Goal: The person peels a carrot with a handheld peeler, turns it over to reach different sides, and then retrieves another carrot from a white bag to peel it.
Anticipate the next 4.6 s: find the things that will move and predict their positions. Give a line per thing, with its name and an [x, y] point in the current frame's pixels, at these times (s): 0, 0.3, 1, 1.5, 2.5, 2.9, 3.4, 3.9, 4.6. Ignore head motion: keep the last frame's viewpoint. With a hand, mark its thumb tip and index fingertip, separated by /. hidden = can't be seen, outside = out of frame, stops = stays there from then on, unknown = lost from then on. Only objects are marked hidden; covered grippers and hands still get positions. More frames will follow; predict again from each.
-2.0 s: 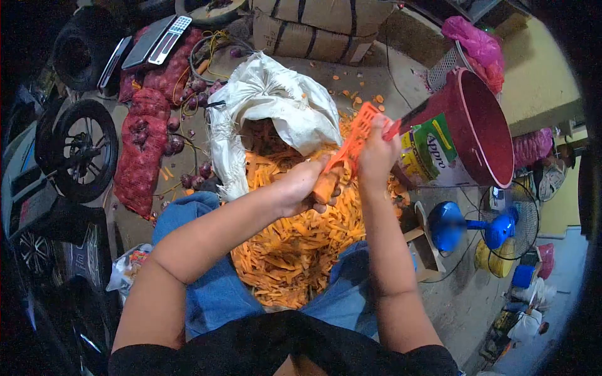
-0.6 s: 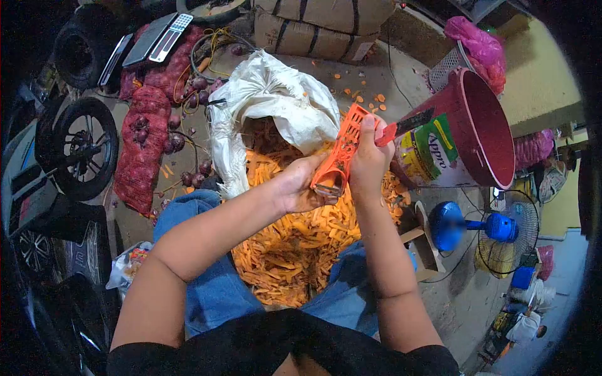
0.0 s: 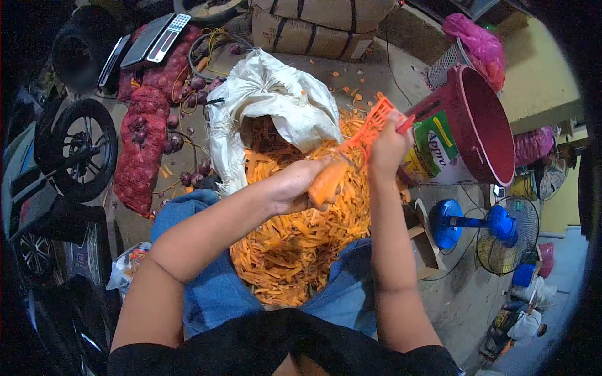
orange plastic peeler: [368, 132] [369, 133] [350, 141] [352, 135] [350, 136] [373, 127] [361, 146] [334, 172] [327, 170]
red-handled knife: [410, 120] [416, 118] [395, 122] [401, 115] [402, 115] [407, 122] [387, 119] [333, 135] [345, 114]
small carrot: [328, 181] [321, 169] [327, 181] [324, 171] [320, 166] [329, 183] [313, 141] [310, 130] [314, 133]
left hand: [329, 155]/[344, 172] [320, 144]/[336, 160] [327, 152]/[342, 164] [322, 143]/[339, 159] [320, 144]/[336, 158] [330, 158]/[342, 179] [326, 152]/[317, 144] [322, 141]/[311, 130] [314, 146]/[311, 123]
right hand: [395, 111]/[388, 117] [396, 108]/[386, 115] [379, 114]/[371, 119] [378, 108]/[368, 114] [378, 107]/[368, 114] [396, 111]/[389, 117] [377, 108]/[374, 114] [333, 143]/[338, 143] [326, 128]/[316, 126]

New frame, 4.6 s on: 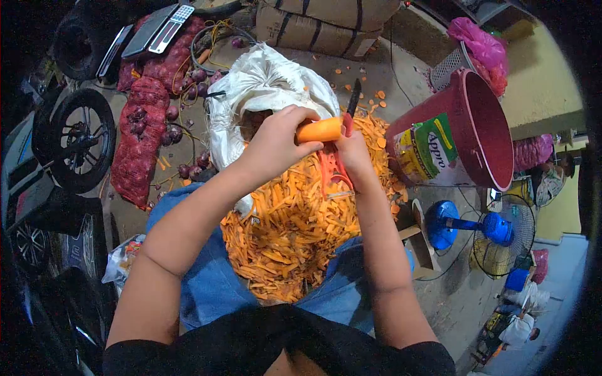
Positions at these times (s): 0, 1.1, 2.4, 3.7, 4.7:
orange plastic peeler: [329, 167] [320, 173] [463, 156] [385, 135] [375, 136]
red-handled knife: [350, 113] [330, 134] [440, 151] [415, 113] [401, 113]
small carrot: [319, 131] [314, 118] [482, 126] hidden hidden
left hand: [319, 144]/[317, 120] [307, 134]/[302, 115] [293, 132]/[295, 115] [344, 126]/[345, 120] [327, 142]/[322, 129]
right hand: [330, 126]/[320, 123] [328, 142]/[332, 146] [471, 148]/[466, 135] [396, 113]/[392, 116] [384, 115]/[382, 118]

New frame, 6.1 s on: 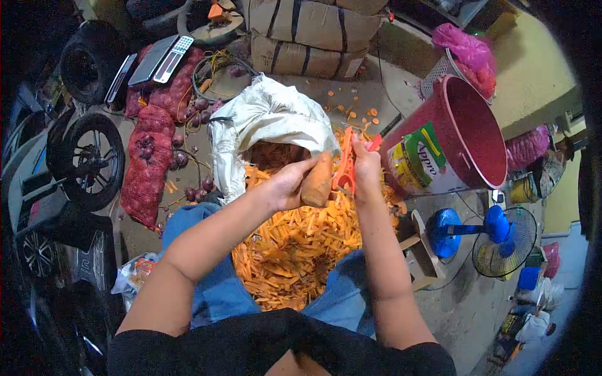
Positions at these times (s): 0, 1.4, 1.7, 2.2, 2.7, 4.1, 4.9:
orange plastic peeler: [346, 162] [326, 164] [330, 161] [354, 153] [365, 146] [347, 151] [352, 150]
red-handled knife: [378, 142] [367, 145] [367, 136] [391, 137] [399, 136] [382, 136] [398, 133]
thick tapered carrot: [318, 180] [318, 189] [320, 185] [313, 177] [314, 181] [320, 194] [318, 181]
left hand: [316, 156]/[332, 169] [314, 159]/[330, 169] [319, 158]/[334, 170] [311, 159]/[325, 170] [314, 162]/[327, 171] [323, 170]/[336, 180] [320, 163]/[333, 170]
right hand: [356, 135]/[348, 141] [348, 136]/[347, 141] [349, 135]/[347, 143] [369, 132]/[365, 138] [379, 130]/[374, 137] [367, 130]/[364, 133] [373, 128]/[367, 132]

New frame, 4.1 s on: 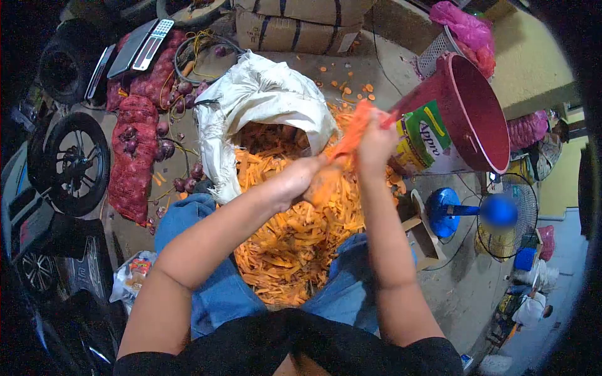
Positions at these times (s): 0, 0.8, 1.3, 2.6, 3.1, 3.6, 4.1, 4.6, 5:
orange plastic peeler: [352, 134] [360, 134] [371, 130] [349, 138] [349, 136] [334, 145] [338, 141] [349, 136] [326, 150]
red-handled knife: [392, 118] [413, 115] [420, 116] [393, 118] [390, 117] [381, 117] [385, 115] [392, 114] [372, 119]
thick tapered carrot: [324, 184] [321, 170] [319, 170] [323, 183] [323, 185] [319, 181] [320, 181] [322, 189] [318, 179]
left hand: [326, 156]/[340, 167] [322, 149]/[337, 156] [320, 149]/[336, 158] [326, 154]/[340, 166] [325, 155]/[338, 169] [320, 152]/[335, 160] [323, 153]/[336, 164] [325, 161]/[335, 176] [316, 148]/[332, 160]
right hand: [376, 110]/[371, 114] [384, 108]/[377, 113] [393, 109]/[387, 113] [372, 113]/[368, 119] [370, 111]/[366, 116] [352, 113]/[347, 117] [364, 112]/[360, 116] [369, 112]/[364, 119] [348, 116]/[342, 123]

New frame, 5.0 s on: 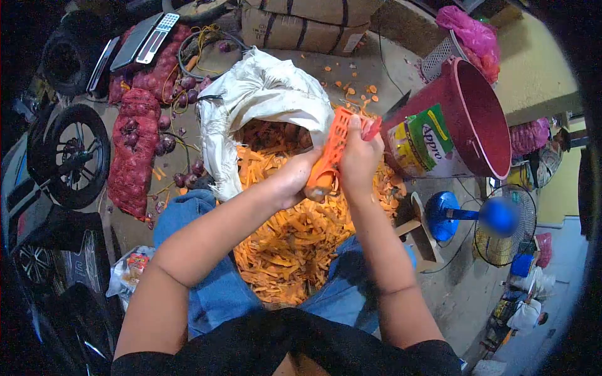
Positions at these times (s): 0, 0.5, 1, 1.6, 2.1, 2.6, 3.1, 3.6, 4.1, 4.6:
orange plastic peeler: [332, 150] [334, 150] [359, 133] [367, 133] [372, 133] [377, 139] [325, 174] [314, 189] [322, 169] [330, 176]
red-handled knife: [379, 121] [380, 121] [407, 117] [418, 120] [421, 121] [408, 111] [330, 137] [328, 108] [325, 126] [330, 149]
thick tapered carrot: [323, 179] [323, 180] [317, 165] [321, 169] [320, 164] [320, 154] [306, 124] [327, 144] [304, 126] [311, 137]
left hand: [322, 148]/[337, 160] [326, 149]/[343, 160] [320, 143]/[330, 152] [328, 150]/[341, 167] [318, 143]/[332, 159] [331, 168]/[319, 152] [304, 135]/[296, 119] [326, 157]/[335, 136] [301, 144]/[304, 117] [314, 153]/[311, 132]
right hand: [355, 117]/[349, 123] [357, 116]/[350, 122] [381, 110]/[373, 115] [388, 113]/[377, 116] [396, 113]/[386, 119] [389, 115]/[383, 116] [321, 149]/[318, 146] [312, 136]/[297, 131] [331, 141]/[329, 130] [326, 153]/[335, 146]

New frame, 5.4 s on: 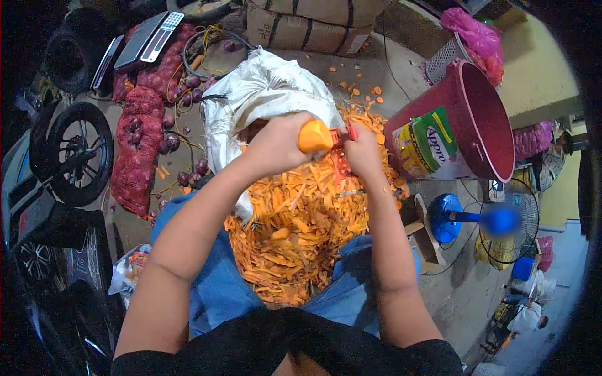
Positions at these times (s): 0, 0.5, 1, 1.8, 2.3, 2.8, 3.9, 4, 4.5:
orange plastic peeler: [342, 164] [338, 174] [345, 158] [419, 142] [437, 149] [427, 147] [389, 137] [387, 136] [394, 142]
red-handled knife: [350, 131] [334, 145] [351, 133] [460, 128] [477, 141] [469, 132] [415, 119] [412, 118] [423, 122]
thick tapered carrot: [314, 137] [313, 134] [330, 177] [371, 119] hidden hidden hidden hidden hidden
left hand: [312, 152]/[315, 132] [313, 152]/[316, 130] [328, 190]/[337, 165] [317, 152]/[318, 118] [295, 151]/[291, 143] [292, 163]/[285, 154] [318, 138]/[315, 126] [318, 137]/[314, 125] [303, 147]/[296, 142]
right hand: [343, 131]/[341, 135] [343, 152]/[343, 143] [347, 148]/[351, 146] [438, 117]/[424, 113] [459, 132]/[450, 127] [446, 124]/[440, 123] [400, 114]/[395, 119] [398, 113]/[393, 118] [407, 115]/[400, 120]

